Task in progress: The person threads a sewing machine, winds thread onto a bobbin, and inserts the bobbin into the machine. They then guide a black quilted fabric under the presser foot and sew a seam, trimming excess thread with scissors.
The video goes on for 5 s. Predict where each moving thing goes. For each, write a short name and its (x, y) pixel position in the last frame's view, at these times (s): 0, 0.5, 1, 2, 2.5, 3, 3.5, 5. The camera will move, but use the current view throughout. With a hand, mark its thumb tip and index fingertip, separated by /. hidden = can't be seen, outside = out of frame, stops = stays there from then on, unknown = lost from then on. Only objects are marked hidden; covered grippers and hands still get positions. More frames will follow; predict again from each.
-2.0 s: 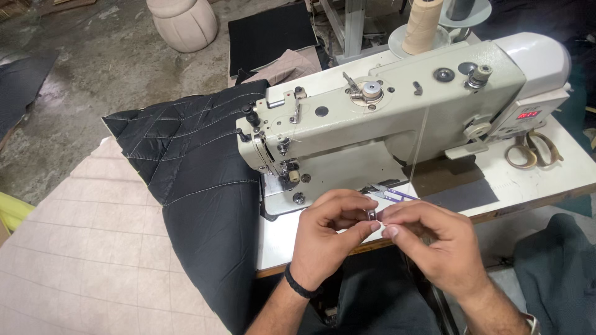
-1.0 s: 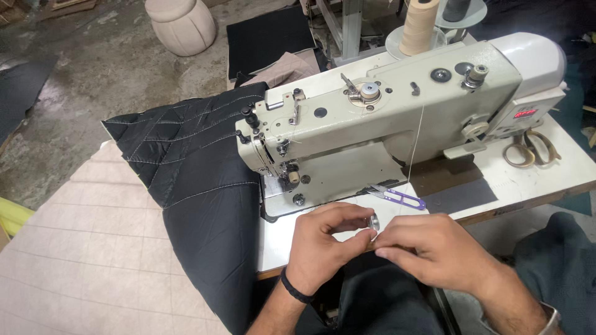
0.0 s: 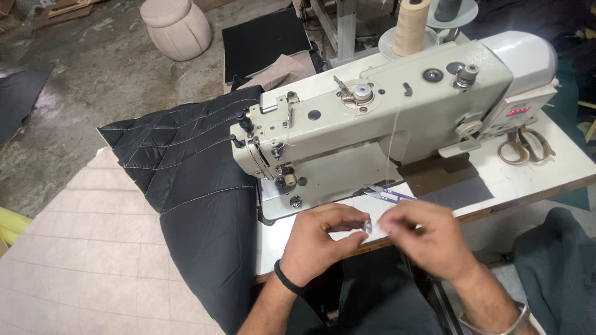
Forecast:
small metal bobbin: (368, 227) (376, 227) (392, 237) (420, 242) (440, 236) (450, 235) (453, 227) outside
beige thread strand: (391, 154) (399, 159) (410, 151) (449, 153) (461, 154) (462, 155) (464, 158) outside
left hand: (366, 237)/(367, 219) (373, 239)/(376, 220) (383, 245)/(388, 227) (410, 252)/(417, 230) (432, 247)/(437, 226) (439, 244)/(447, 223) (444, 237)/(448, 217) outside
right hand: (385, 224)/(381, 223) (379, 250)/(382, 245) (403, 222)/(400, 218) (432, 226)/(429, 223) (441, 225)/(437, 220) (450, 230)/(445, 223) (448, 236)/(446, 230) outside

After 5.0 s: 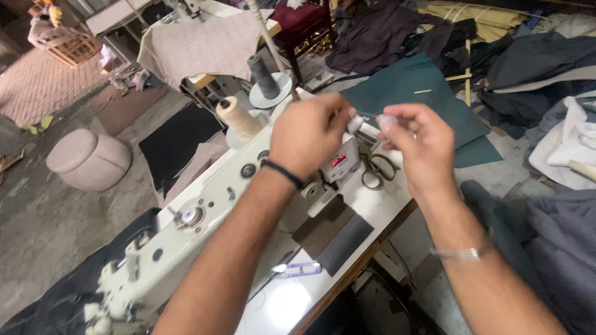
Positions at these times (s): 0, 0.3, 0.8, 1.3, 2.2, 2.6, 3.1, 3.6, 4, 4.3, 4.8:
small metal bobbin: (385, 123) (368, 115) (361, 117) stops
beige thread strand: (367, 114) (356, 92) (352, 93) (353, 92) (354, 91) (355, 92) (357, 98) stops
left hand: (348, 116)/(344, 115) (345, 71)/(338, 73) (346, 72)/(341, 74) (348, 68)/(343, 73) (351, 72)/(346, 77) (352, 73)/(347, 77) (352, 85)/(348, 85) (350, 92)/(349, 90) stops
right hand: (386, 127)/(388, 115) (370, 110)/(368, 105) (365, 107)/(363, 107) (365, 111)/(357, 113) (360, 124)/(364, 122) stops

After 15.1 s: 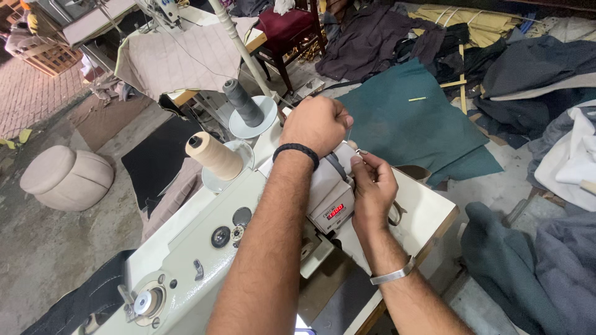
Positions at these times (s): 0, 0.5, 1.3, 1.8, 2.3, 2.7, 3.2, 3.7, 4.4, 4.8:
small metal bobbin: (353, 145) (352, 146) (353, 145) (353, 145) (353, 145) (354, 145) (355, 143) (369, 131) outside outside
beige thread strand: (350, 133) (350, 133) (350, 134) (349, 135) (350, 135) (351, 134) (352, 129) (346, 111) outside outside
left hand: (347, 121)/(343, 120) (347, 125)/(343, 124) (347, 124)/(344, 124) (347, 127)/(344, 125) (347, 126)/(343, 127) (348, 123)/(345, 121) (347, 117)/(345, 115) (324, 90)/(325, 90) outside outside
right hand: (356, 159)/(359, 156) (356, 159)/(360, 155) (356, 160)/(360, 155) (356, 159)/(360, 154) (356, 159)/(360, 155) (368, 144)/(361, 139) (358, 144)/(349, 142) (373, 136)/(360, 128) outside outside

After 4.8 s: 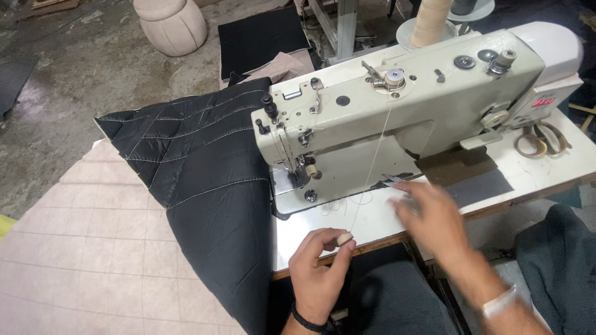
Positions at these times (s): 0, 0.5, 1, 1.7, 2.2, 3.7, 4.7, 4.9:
small metal bobbin: (345, 239) (342, 249) (345, 243) (344, 241) (349, 245) (351, 249) (338, 249) (320, 236)
purple thread snips: (395, 182) (403, 189) (371, 213) (372, 213) (376, 215) (388, 224) (400, 186) (406, 183)
beige thread strand: (372, 167) (374, 170) (375, 168) (371, 165) (376, 166) (381, 165) (398, 129) (398, 129)
left hand: (351, 245)/(343, 236) (348, 254)/(342, 248) (353, 248)/(345, 242) (351, 245)/(344, 240) (356, 249)/(349, 245) (356, 252)/(350, 247) (341, 252)/(336, 243) (322, 241)/(318, 233)
right hand: (392, 205)/(398, 187) (399, 199)/(395, 189) (384, 217)/(378, 230) (385, 215)/(381, 233) (387, 217)/(381, 234) (394, 217)/(382, 234) (396, 191)/(406, 178) (352, 192)/(351, 173)

